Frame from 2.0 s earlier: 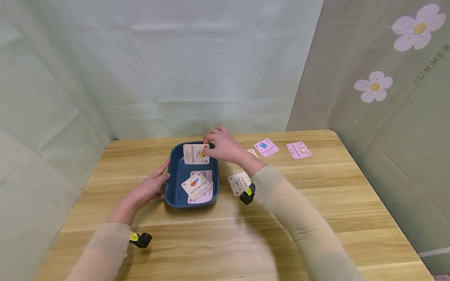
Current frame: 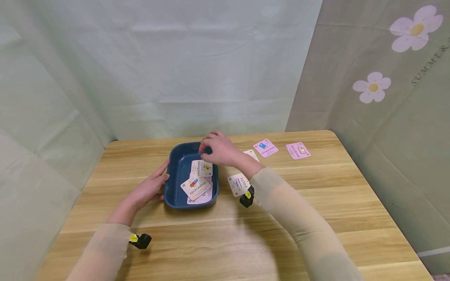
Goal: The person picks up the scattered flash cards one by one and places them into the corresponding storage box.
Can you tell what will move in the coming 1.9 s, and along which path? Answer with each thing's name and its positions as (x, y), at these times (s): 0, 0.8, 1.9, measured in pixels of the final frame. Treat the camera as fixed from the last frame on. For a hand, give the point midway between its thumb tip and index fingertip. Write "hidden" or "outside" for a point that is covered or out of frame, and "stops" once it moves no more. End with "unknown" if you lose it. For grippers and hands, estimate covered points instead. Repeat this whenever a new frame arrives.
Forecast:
right hand: (193, 156) (195, 150) (210, 145)

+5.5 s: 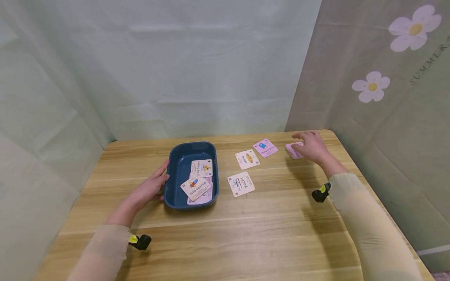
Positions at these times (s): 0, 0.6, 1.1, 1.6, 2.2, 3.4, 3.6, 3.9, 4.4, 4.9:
pink storybook flash card: (296, 151) (296, 150) (296, 150) (297, 149) (295, 151) (286, 163) stops
right hand: (286, 141) (289, 150) (291, 154) (290, 156) (287, 157) (275, 174) (279, 168) (284, 164) stops

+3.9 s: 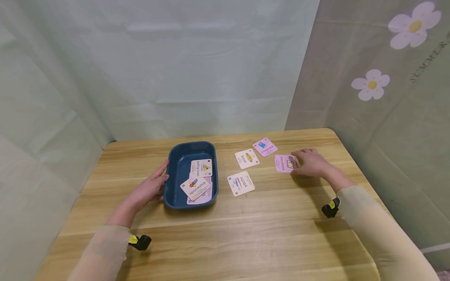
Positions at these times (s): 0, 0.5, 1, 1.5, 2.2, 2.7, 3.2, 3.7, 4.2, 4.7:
pink storybook flash card: (285, 163) (285, 163) (285, 163) (286, 163) (285, 162) (285, 161) (284, 158) (281, 156) (272, 154) (258, 153)
right hand: (284, 163) (283, 164) (282, 164) (284, 163) (283, 158) (286, 155) (286, 154) (283, 152) (275, 149) (261, 148)

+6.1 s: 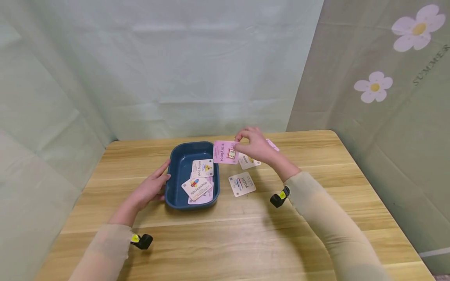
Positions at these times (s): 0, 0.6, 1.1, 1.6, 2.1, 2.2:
pink storybook flash card: (226, 152) (216, 153) (205, 156) (200, 164) (204, 171) (204, 171)
right hand: (228, 147) (217, 148) (205, 150) (200, 156) (197, 160) (197, 159)

